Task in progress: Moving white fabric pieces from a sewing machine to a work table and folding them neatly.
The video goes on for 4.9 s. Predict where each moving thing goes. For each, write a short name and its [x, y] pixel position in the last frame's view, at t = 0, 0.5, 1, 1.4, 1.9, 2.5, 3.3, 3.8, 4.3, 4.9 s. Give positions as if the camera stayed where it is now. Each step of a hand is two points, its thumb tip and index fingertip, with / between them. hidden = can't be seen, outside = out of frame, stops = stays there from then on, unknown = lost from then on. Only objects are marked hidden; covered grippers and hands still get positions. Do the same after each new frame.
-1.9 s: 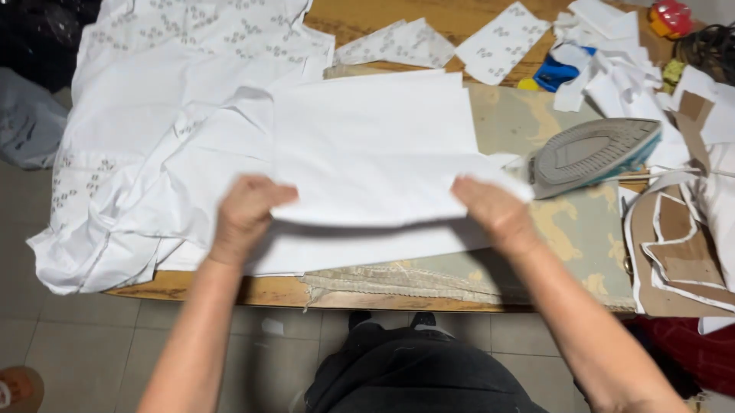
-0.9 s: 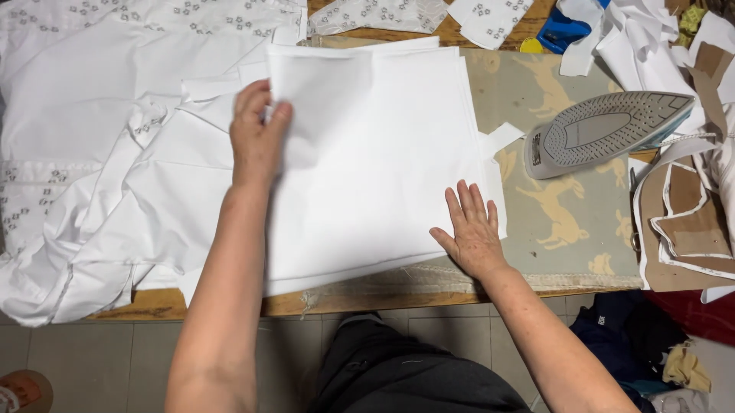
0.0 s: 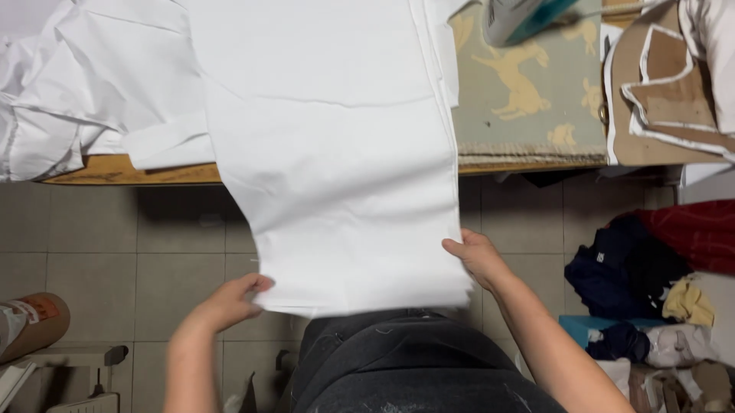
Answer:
large white fabric sheet: [339, 143] [322, 91] [319, 89] [316, 64] [314, 61] [309, 44] [239, 5] [222, 89] [209, 88] [254, 88]
left hand: [254, 310]/[270, 289] [377, 231]/[380, 217] [394, 200]/[398, 190] [387, 198]/[393, 186] [346, 177]/[351, 170] [339, 157]/[346, 162] outside outside outside [142, 146]/[132, 145]
right hand: [444, 242]/[444, 233] [432, 153]/[441, 132] [422, 120]/[443, 104] [417, 71]/[432, 60] outside outside [120, 179]/[107, 161] [369, 134]/[390, 95] [369, 129]/[392, 90] [412, 56]/[416, 79]

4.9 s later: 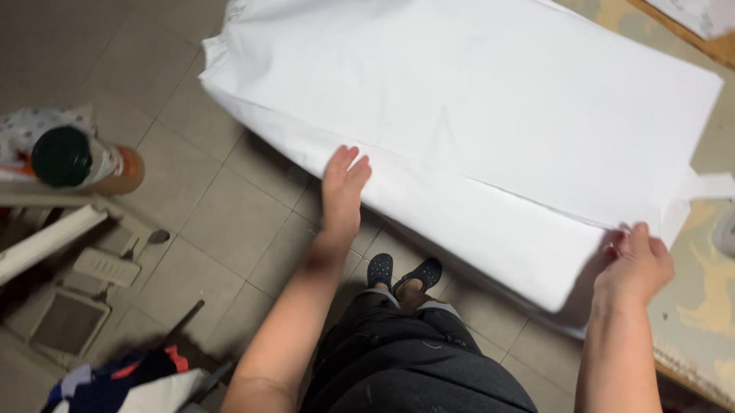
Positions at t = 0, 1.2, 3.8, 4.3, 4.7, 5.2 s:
large white fabric sheet: [459, 143] [451, 136] [443, 119] [429, 117] stops
long narrow white fabric strip: [712, 186] hidden hidden hidden outside [470, 197]
left hand: [366, 167]/[345, 148] [232, 78]/[232, 79] [500, 206]/[508, 169] [689, 331]/[716, 255] [671, 398]/[658, 385] [277, 143]/[277, 140]
right hand: [643, 224]/[637, 251] [628, 226]/[638, 232] unknown

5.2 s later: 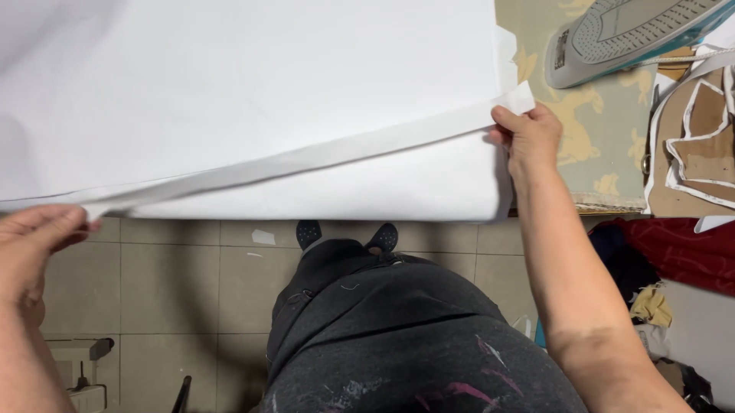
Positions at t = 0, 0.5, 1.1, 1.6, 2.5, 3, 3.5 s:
large white fabric sheet: [253, 103] [308, 100] [268, 99] [257, 98] [270, 95] [314, 52] [314, 52]
long narrow white fabric strip: [316, 158] [270, 147] [261, 140] [280, 141] [329, 136] [406, 133] hidden
left hand: [83, 213]/[82, 210] [50, 185]/[48, 191] [61, 171]/[53, 179] [57, 175]/[48, 187] [228, 155]/[224, 143] [440, 129]/[442, 124] [413, 104]/[409, 132]
right hand: [494, 112]/[506, 103] [489, 106]/[496, 105] [486, 108]/[496, 109] [482, 107]/[489, 115] [493, 100]/[500, 107] [553, 284]/[541, 284] [620, 366]/[610, 362]

